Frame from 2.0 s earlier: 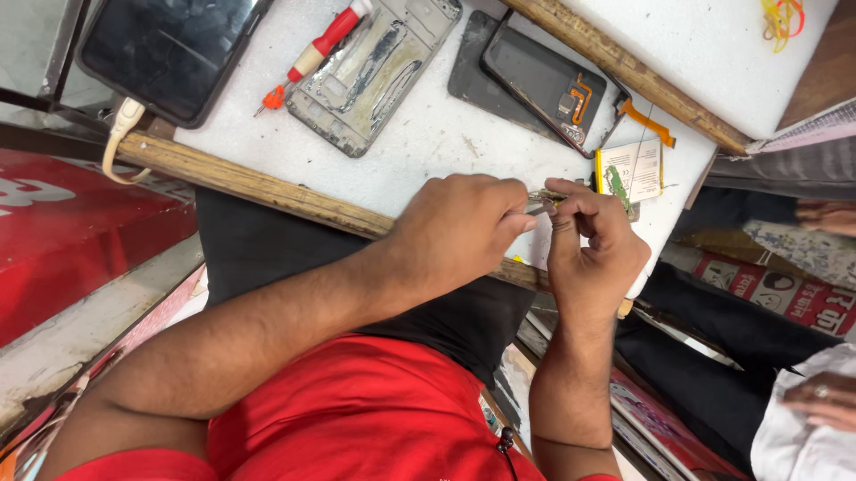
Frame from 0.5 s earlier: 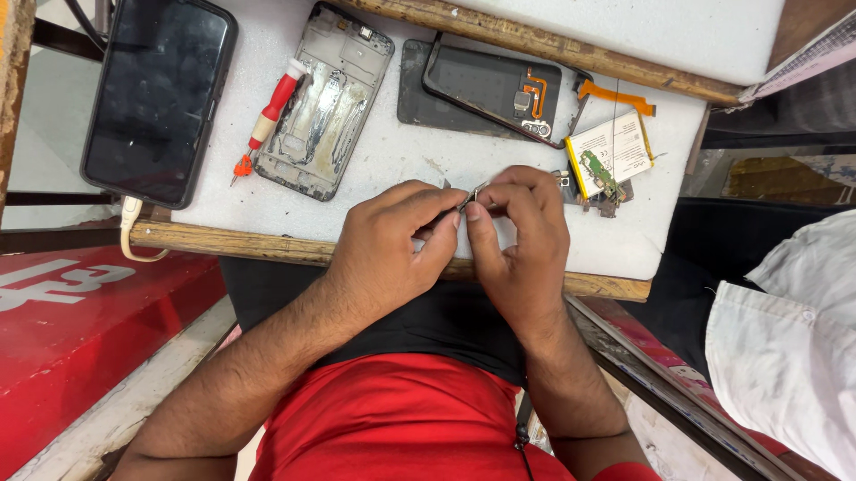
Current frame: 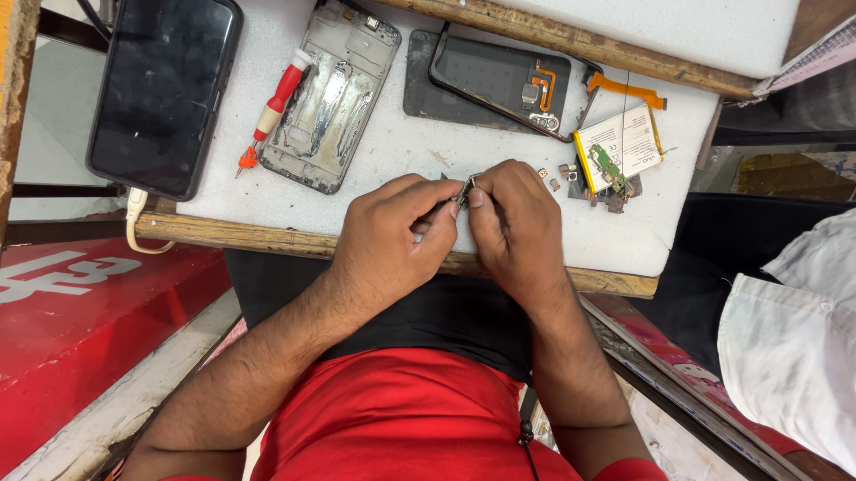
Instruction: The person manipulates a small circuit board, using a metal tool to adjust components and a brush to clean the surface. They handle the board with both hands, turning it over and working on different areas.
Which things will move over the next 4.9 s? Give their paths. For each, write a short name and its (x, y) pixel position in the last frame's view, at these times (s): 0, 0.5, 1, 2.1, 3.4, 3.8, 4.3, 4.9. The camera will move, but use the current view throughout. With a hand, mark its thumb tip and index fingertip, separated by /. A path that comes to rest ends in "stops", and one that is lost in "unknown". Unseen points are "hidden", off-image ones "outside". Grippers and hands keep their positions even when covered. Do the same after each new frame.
small green circuit board: (468, 190) (500, 187) (506, 219) (496, 194) (502, 213) (499, 220) (496, 208) (490, 192)
thin metal blade: (452, 202) (438, 206) (485, 211) hidden hidden hidden (456, 195) (429, 173)
left hand: (449, 212)/(458, 187) (436, 222)/(442, 159) (466, 219)/(486, 197) (450, 197)/(451, 186) (452, 212)/(487, 184) (440, 222)/(503, 189) (445, 209)/(463, 177) (475, 200)/(456, 177)
right hand: (475, 191)/(480, 193) (506, 207)/(514, 198) (514, 224)/(510, 201) (475, 207)/(535, 146) (491, 214)/(499, 197) (487, 219)/(495, 206) (499, 209)/(509, 188) (480, 195)/(499, 157)

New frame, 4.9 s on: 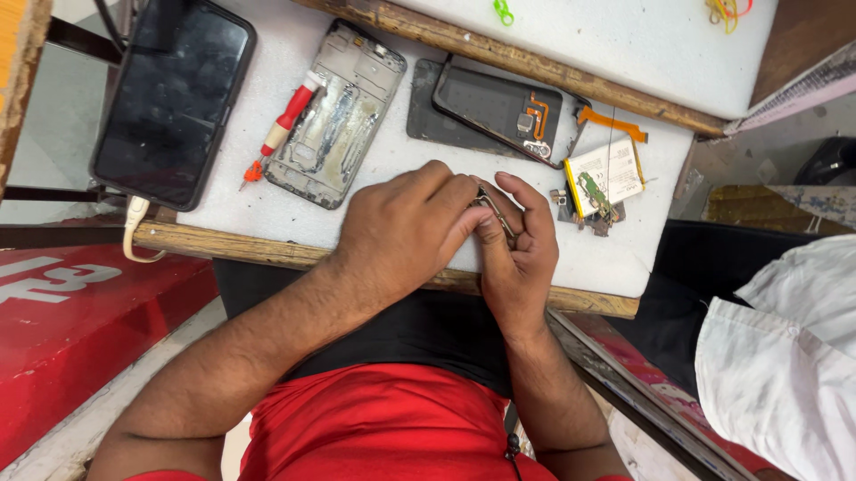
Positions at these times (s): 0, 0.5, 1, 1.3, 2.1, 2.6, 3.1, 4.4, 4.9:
small green circuit board: (495, 212) (508, 207) (499, 205) (501, 207) (493, 224) (509, 201) (499, 198) (507, 212) (508, 209)
thin metal blade: (439, 192) (418, 175) stops
left hand: (481, 219)/(465, 197) (486, 219)/(488, 203) (476, 214)/(473, 180) (474, 203)/(475, 190) (468, 223)/(492, 198) (502, 224)/(501, 213) (497, 226)/(488, 210) (502, 238)/(491, 229) (501, 242)/(495, 224)
right hand: (484, 215)/(502, 180) (503, 213)/(521, 181) (495, 215)/(519, 175) (499, 211)/(522, 175) (507, 216)/(524, 179) (546, 241)/(523, 165) (503, 229)/(508, 184) (526, 231)/(504, 184) (543, 218)/(508, 191)

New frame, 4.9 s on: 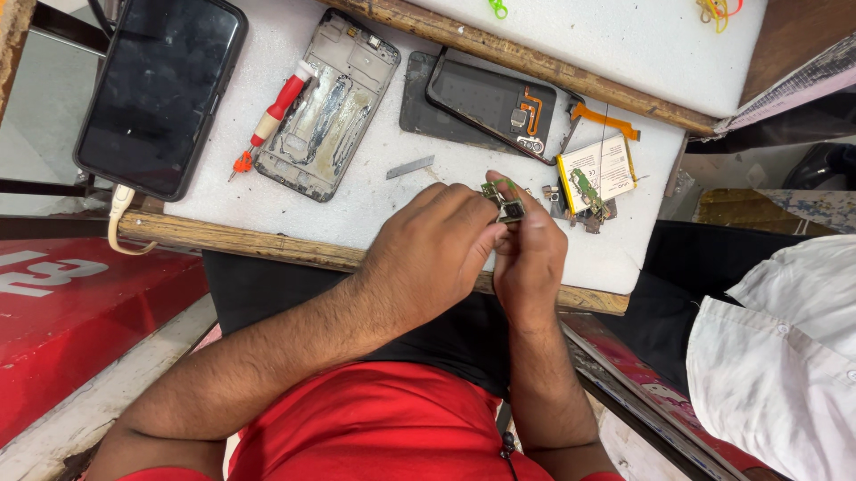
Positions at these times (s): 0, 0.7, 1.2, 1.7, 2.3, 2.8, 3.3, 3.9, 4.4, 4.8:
small green circuit board: (502, 202) (490, 202) (493, 205) (483, 180) (486, 186) (483, 173) (483, 214) (478, 220) (479, 219) (476, 208)
left hand: (494, 235)/(488, 216) (482, 221)/(473, 212) (481, 228)/(476, 228) (472, 222)/(474, 195) (483, 222)/(478, 212) (498, 234)/(515, 195) (481, 226)/(496, 170) (486, 229)/(501, 197) (486, 239)/(514, 222) (478, 212)/(466, 228)
right hand: (537, 211)/(502, 185) (492, 216)/(490, 185) (497, 219)/(490, 190) (497, 214)/(509, 161) (505, 208)/(502, 169) (509, 208)/(497, 178) (544, 211)/(531, 178) (483, 234)/(492, 226) (495, 231)/(502, 233) (492, 232)/(497, 227)

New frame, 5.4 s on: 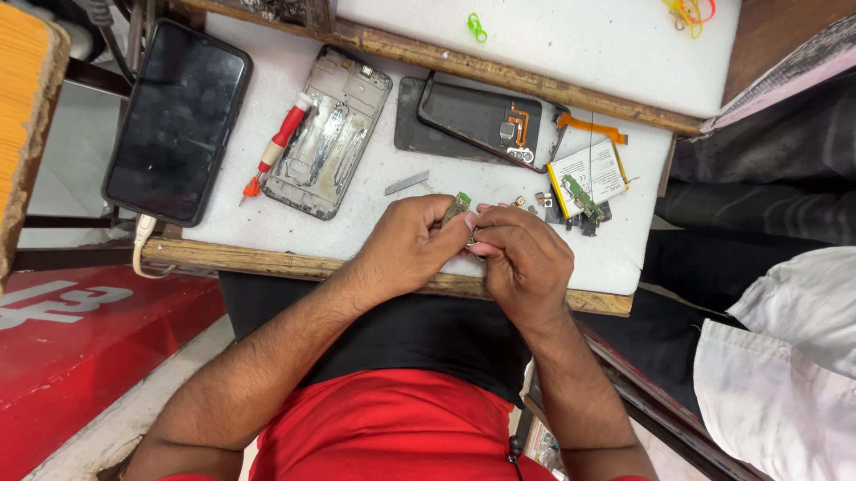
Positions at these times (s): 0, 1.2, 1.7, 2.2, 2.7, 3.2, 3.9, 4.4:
small green circuit board: (459, 215) (475, 208) (483, 195) (488, 201) (491, 206) (491, 201) (499, 205) (488, 205)
thin metal blade: (407, 182) (428, 196) (461, 229) (452, 244) (466, 245) (449, 237) (474, 232) (469, 225)
left hand: (471, 220)/(467, 235) (408, 213)/(414, 173) (446, 238)/(457, 211) (462, 234)/(464, 216) (470, 240)/(472, 221) (447, 240)/(449, 226) (459, 241)/(465, 214) (454, 221)/(455, 214)
right hand: (467, 234)/(484, 235) (482, 215)/(487, 209) (473, 216)/(483, 208) (486, 217)/(492, 214) (497, 216)/(500, 216) (488, 214)/(500, 212) (482, 223)/(494, 224) (476, 224)/(486, 223)

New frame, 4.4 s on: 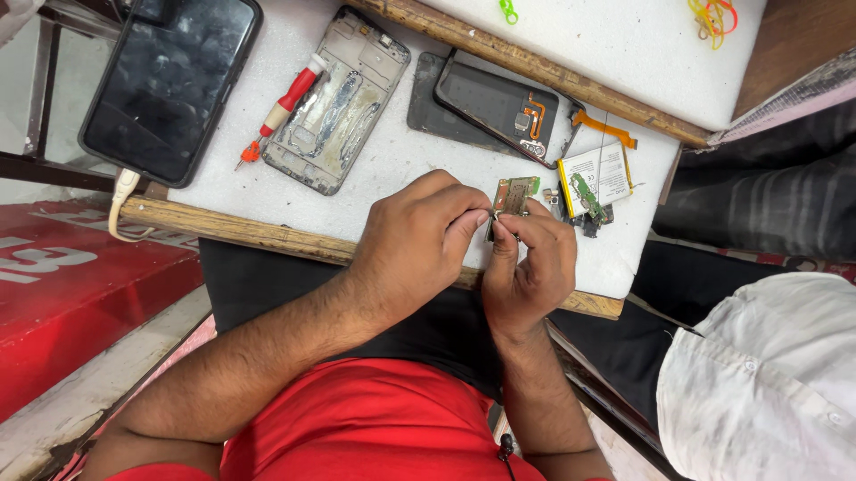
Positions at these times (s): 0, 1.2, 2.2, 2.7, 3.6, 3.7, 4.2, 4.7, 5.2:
small green circuit board: (512, 200) (514, 202) (507, 200) (506, 202) (478, 214) (479, 218) (485, 220) (495, 220) (492, 218)
thin metal blade: (484, 218) (464, 225) (453, 221) (481, 220) (438, 190) (434, 187) (410, 171) stops
left hand: (480, 214)/(481, 206) (487, 219)/(483, 214) (477, 217)/(472, 211) (477, 225)/(476, 217) (418, 184)/(430, 134) (453, 191)/(445, 138) (487, 229)/(498, 194) (493, 234)/(507, 185) (505, 239)/(504, 193)

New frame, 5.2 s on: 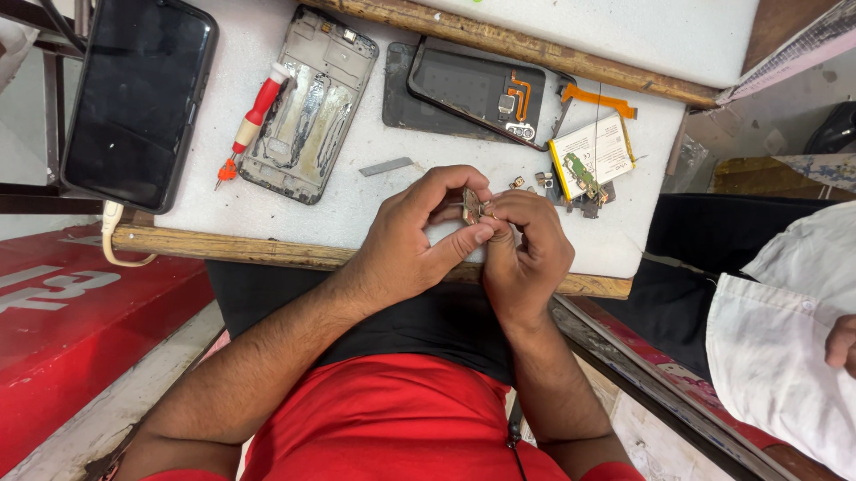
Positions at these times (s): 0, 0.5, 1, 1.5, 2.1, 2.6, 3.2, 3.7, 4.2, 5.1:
small green circuit board: (472, 210) (476, 211) (452, 191) (446, 227) (439, 236) (440, 231) (443, 183) (470, 190) (475, 195) (519, 214)
tiny component with orange flex tab: hidden (494, 221) (543, 198) (497, 217) (493, 191) hidden hidden hidden hidden hidden
left hand: (486, 231)/(481, 182) (489, 234)/(495, 177) (449, 190)/(465, 144) (486, 231)/(480, 217) (455, 228)/(467, 204) (432, 214)/(457, 185) (421, 193)/(428, 136) (441, 212)/(457, 147) (449, 211)/(460, 147) (426, 166)/(434, 109)
right hand: (485, 207)/(494, 209) (491, 217)/(498, 218) (561, 201)/(547, 195) (502, 217)/(502, 209) (509, 198)/(512, 188) outside (678, 56)/(661, 41) (488, 214)/(498, 164) (506, 203)/(496, 173) (544, 187)/(505, 157)

